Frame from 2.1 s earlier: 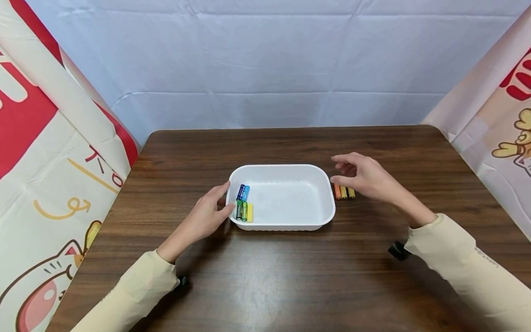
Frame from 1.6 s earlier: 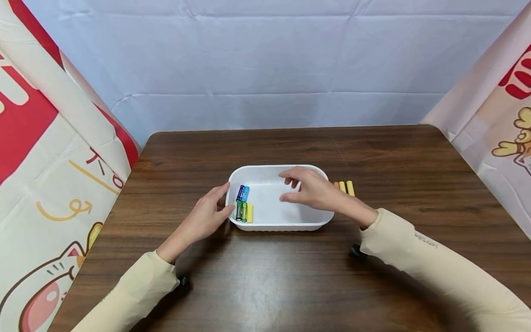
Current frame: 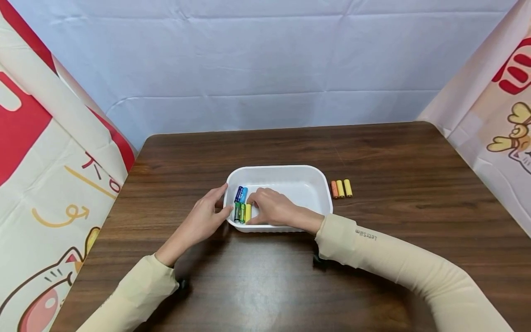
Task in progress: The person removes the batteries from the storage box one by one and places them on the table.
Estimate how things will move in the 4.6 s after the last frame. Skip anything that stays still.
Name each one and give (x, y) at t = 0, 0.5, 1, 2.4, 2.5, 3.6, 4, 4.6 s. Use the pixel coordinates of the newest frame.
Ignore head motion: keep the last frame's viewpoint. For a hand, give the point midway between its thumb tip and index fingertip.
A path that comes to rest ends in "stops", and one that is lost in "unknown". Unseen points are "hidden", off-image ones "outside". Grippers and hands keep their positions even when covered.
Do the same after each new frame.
yellow battery: (248, 213) (248, 212) (250, 198) (365, 162) (366, 166) (357, 187) (357, 187) (352, 187)
right hand: (254, 215) (254, 214) (258, 202) (370, 167) (371, 170) (363, 187) stops

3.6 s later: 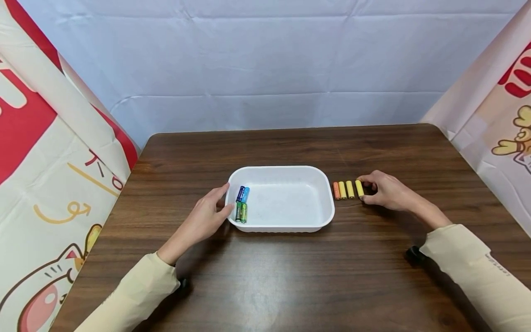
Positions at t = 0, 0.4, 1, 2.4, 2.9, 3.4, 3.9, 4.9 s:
light green battery: (244, 212) (244, 212) (244, 212) (244, 212) (244, 212) (243, 213) (243, 213) (258, 200)
right hand: (365, 189) (364, 189) (364, 188) (282, 187) (257, 208) (251, 216) (250, 218) (266, 205)

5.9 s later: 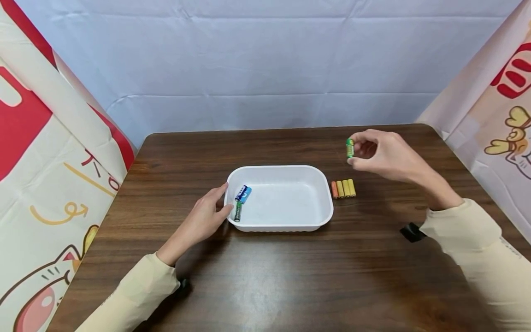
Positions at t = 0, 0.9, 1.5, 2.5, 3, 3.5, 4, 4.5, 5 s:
light green battery: (350, 149) (364, 181) (361, 188) stops
right hand: (355, 156) (371, 182) (366, 188) (365, 185) (335, 170) (275, 180) (258, 193) (258, 203) (255, 203)

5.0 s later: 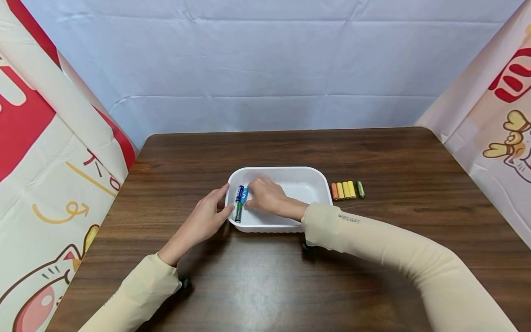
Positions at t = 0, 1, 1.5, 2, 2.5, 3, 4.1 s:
light blue battery: (245, 196) (247, 195) (262, 193) (313, 174) (368, 167) (374, 183) (370, 189)
right hand: (255, 204) (257, 204) (272, 201) (320, 178) (372, 172) (378, 183) (374, 188)

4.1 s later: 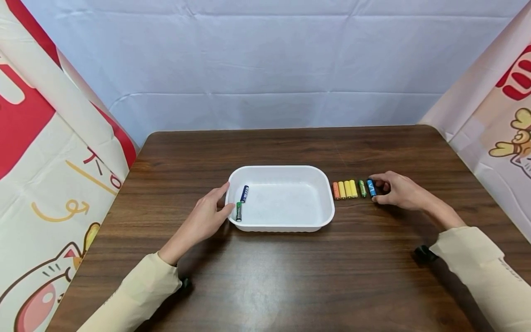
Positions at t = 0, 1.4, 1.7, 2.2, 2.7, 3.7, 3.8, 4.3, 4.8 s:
right hand: (377, 188) (300, 172) (275, 181) (258, 190) (253, 194) (253, 199) (253, 199) (253, 197) (250, 201)

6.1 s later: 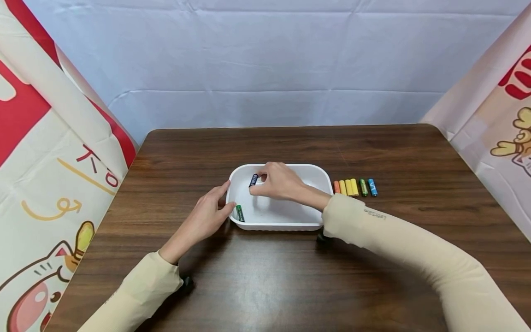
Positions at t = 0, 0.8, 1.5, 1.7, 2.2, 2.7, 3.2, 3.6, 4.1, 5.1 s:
dark blue battery: (253, 181) (368, 158) (384, 185) stops
right hand: (265, 187) (373, 163) (390, 185) (388, 186) (388, 187) (388, 187) (387, 185) (358, 172) (290, 185) (250, 210)

